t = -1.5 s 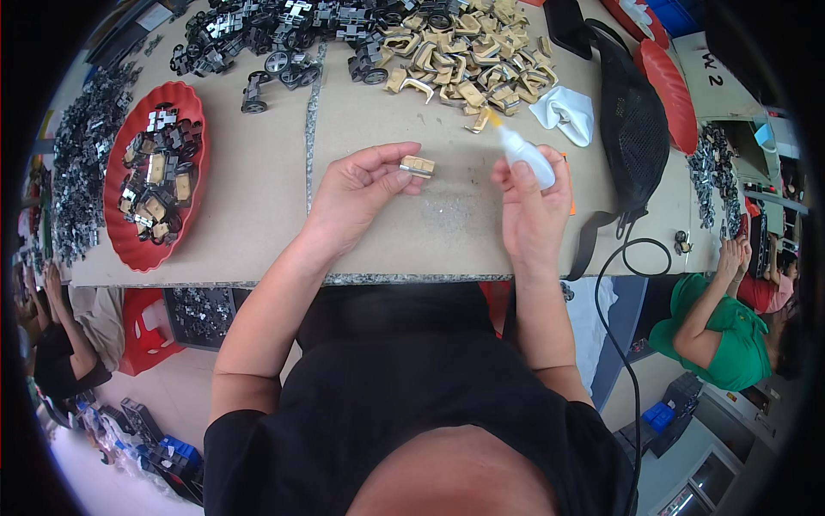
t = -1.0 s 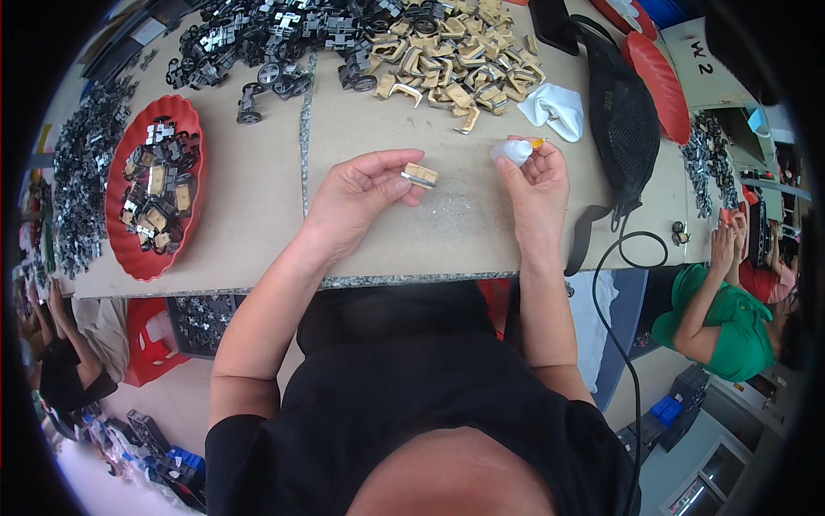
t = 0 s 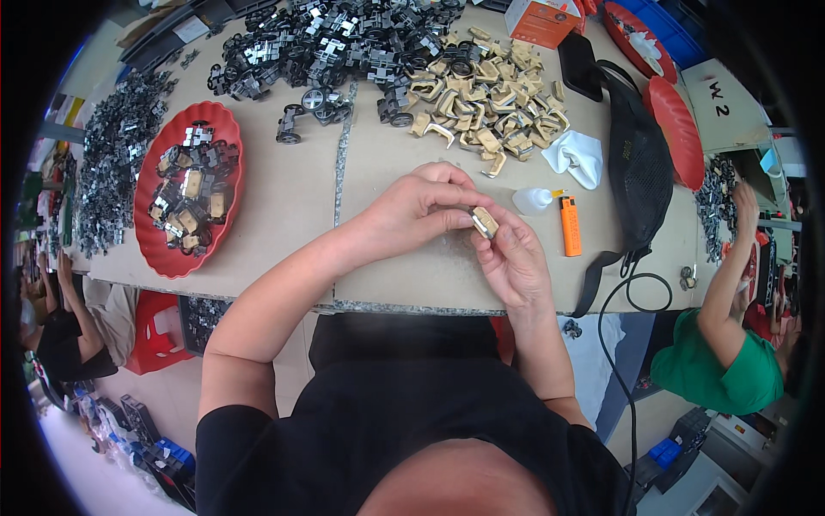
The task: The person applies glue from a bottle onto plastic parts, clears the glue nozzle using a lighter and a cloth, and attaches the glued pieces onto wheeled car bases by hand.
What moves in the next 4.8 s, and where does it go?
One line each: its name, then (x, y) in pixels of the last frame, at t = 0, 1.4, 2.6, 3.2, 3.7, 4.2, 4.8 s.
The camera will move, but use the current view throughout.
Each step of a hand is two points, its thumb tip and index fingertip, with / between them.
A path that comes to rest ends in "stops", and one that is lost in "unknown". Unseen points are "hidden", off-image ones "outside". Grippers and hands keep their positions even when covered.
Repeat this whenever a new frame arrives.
tan plastic car piece: (485, 222) (443, 221) (434, 226) (430, 230) (428, 239) (426, 248) (426, 250)
black and silver wheeled car base: (394, 108) (424, 226) hidden (422, 228) (427, 225) (424, 256) (425, 257)
left hand: (467, 225)/(491, 202) (420, 250)/(429, 210) unknown
right hand: (511, 224)/(481, 205) (454, 233)/(449, 203) (444, 229)/(443, 212) (438, 230)/(439, 215) (422, 246)/(429, 221) (439, 272)/(438, 250) (439, 275)/(439, 253)

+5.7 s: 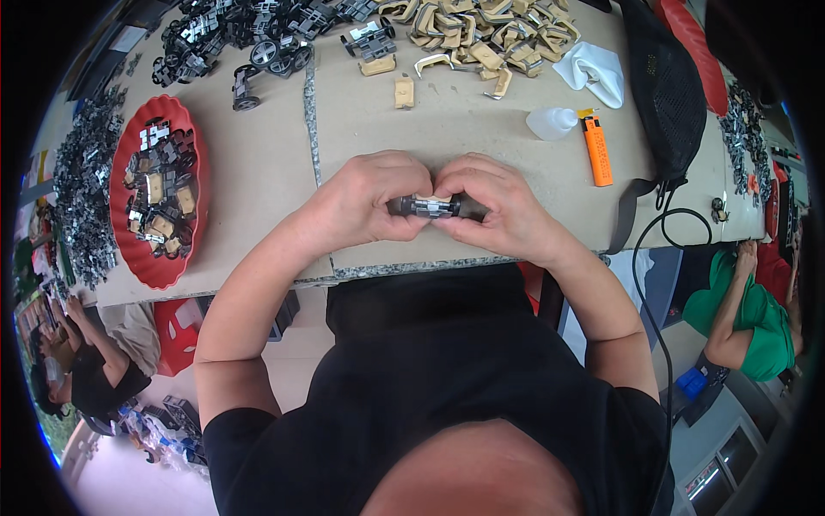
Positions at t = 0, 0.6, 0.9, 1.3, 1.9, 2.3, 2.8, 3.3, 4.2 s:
tan plastic car piece: (432, 199) (437, 198) (438, 203) (446, 186) (434, 185) (451, 185) (448, 192) hidden hidden
black and silver wheeled car base: (431, 206) (447, 212) (448, 211) (449, 186) (447, 195) (455, 202) (449, 204) (141, 211) (158, 189)
left hand: (419, 214)/(419, 199) (415, 186)/(417, 166) (434, 199)/(437, 185) (444, 196)/(433, 173) (425, 184)/(432, 168) (427, 197)/(436, 171) (427, 209)/(439, 186) (157, 204)/(137, 200) (376, 90)/(382, 68)
right hand: (448, 224)/(445, 199) (472, 213)/(458, 195) (474, 211)/(449, 181) (454, 196)/(449, 174) (468, 204)/(457, 161) (467, 215)/(463, 186) (460, 214)/(461, 190) (563, 169)/(579, 155) (541, 133)/(558, 113)

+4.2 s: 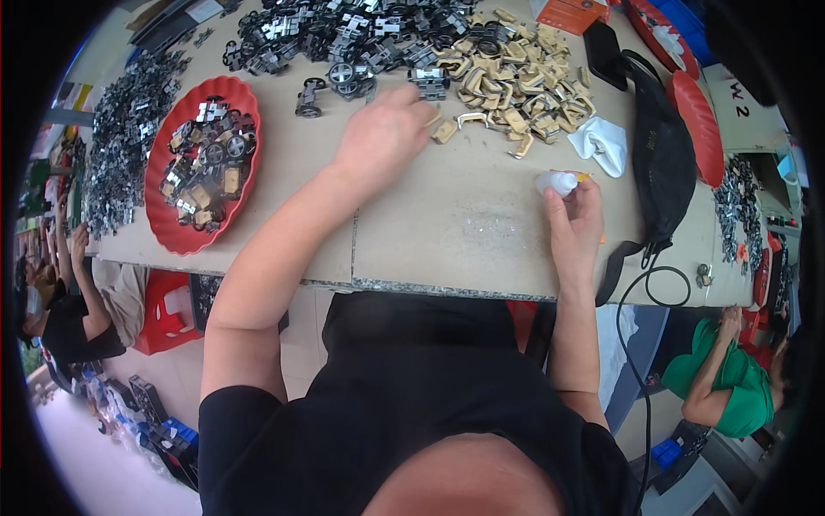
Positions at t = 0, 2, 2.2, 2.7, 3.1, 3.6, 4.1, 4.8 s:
white glue bottle with yellow nozzle: (558, 183) (521, 214) (521, 214) (520, 214) (518, 213) (515, 216) (517, 216) (565, 182)
tan plastic car piece: hidden (455, 189) (456, 189) (457, 191) (456, 188) (455, 190) (453, 187) (471, 195)
left hand: (420, 131)/(430, 113) (451, 205)/(457, 177) (450, 204)/(457, 177) (452, 206)/(459, 178) (451, 205)/(458, 177) (451, 204)/(457, 176) (448, 203)/(454, 175) (463, 206)/(468, 184)
right hand: (550, 193)/(567, 178) (511, 218)/(528, 200) (509, 218)/(526, 200) (507, 219)/(526, 201) (503, 218)/(525, 199) (495, 222)/(524, 204) (499, 222)/(526, 204) (557, 189)/(579, 174)

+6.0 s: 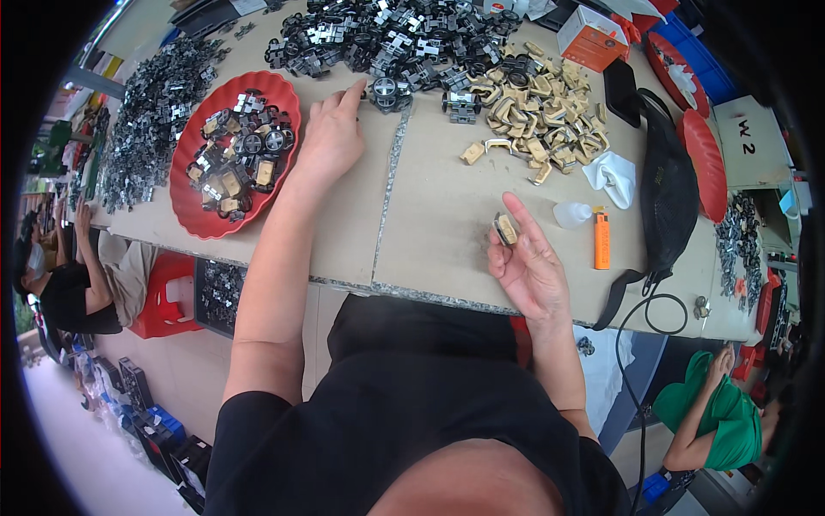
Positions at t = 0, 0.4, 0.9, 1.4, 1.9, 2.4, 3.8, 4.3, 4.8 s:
tan plastic car piece: (505, 230) (498, 229) (488, 225) (487, 230) (482, 226) (481, 226) (469, 248) (465, 244) hidden
black and silver wheeled car base: hidden (421, 195) (475, 228) (474, 228) (473, 225) (473, 224) (466, 255) (463, 250) (452, 244)
left hand: (351, 126)/(356, 82) (426, 220)/(433, 172) (469, 245)/(486, 207) (471, 244)/(479, 212) (470, 244)/(479, 212) (468, 243)/(480, 210) (453, 260)/(459, 242) (451, 256)/(454, 241) (445, 255)/(446, 241)
right hand: (528, 236)/(504, 204) (516, 238)/(498, 211) (495, 237)/(495, 212) (497, 233)/(492, 224) (491, 230)/(486, 224) (490, 226)/(483, 222) (480, 273)/(478, 251) (472, 269)/(476, 249) (451, 266)/(456, 247)

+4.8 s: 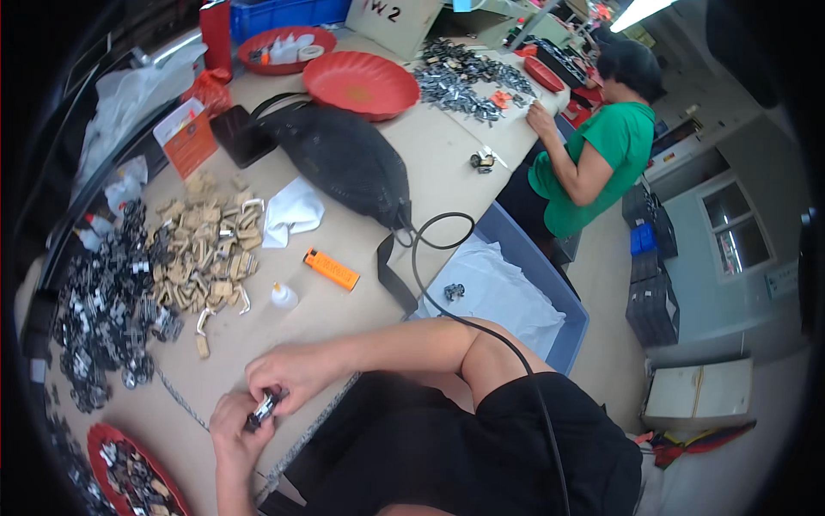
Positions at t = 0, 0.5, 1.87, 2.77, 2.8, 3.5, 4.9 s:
tan plastic car piece: hidden hidden (276, 407) (264, 394) (264, 393) (263, 392) (265, 409)
black and silver wheeled car base: (263, 409) (261, 409) (284, 411) (261, 389) (261, 390) (260, 389) (271, 412)
left hand: (272, 415)/(260, 409) (267, 413)/(256, 409) (277, 417)/(280, 404) (262, 399)/(255, 389) (262, 399)/(256, 390) (259, 400)/(251, 388) (277, 427)/(262, 412)

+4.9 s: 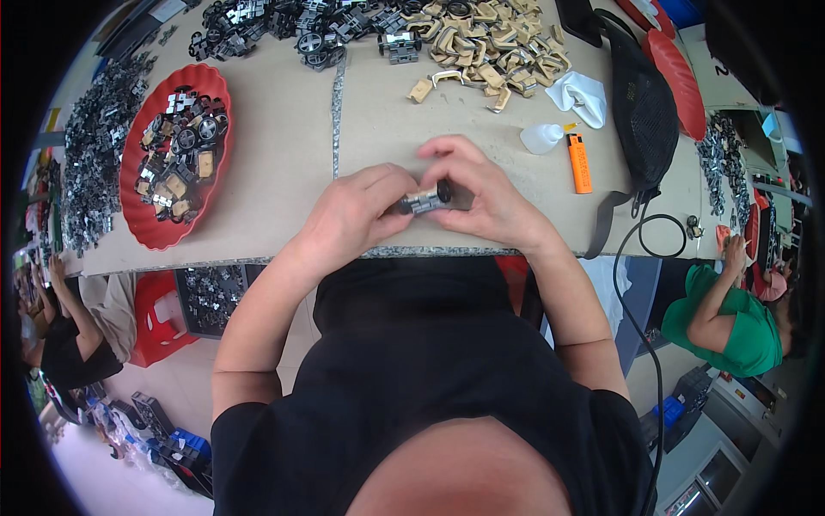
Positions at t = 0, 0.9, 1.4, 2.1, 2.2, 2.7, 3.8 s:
tan plastic car piece: (421, 193) (427, 190) (423, 185) (433, 180) (433, 179) (419, 168) (383, 180)
black and silver wheeled car base: (424, 201) (418, 183) (417, 181) (421, 176) (422, 174) (416, 171) (392, 184)
left hand: (408, 218)/(416, 192) (424, 213)/(421, 162) (415, 195)/(414, 160) (433, 206)/(420, 149) (434, 206)/(418, 148) (410, 175)/(412, 145) (376, 180)/(406, 166)
right hand: (435, 210)/(436, 178) (438, 189)/(434, 163) (454, 166)/(434, 169) (454, 156)/(436, 149) (453, 156)/(436, 150) (444, 167)/(428, 151) (437, 179)/(427, 137)

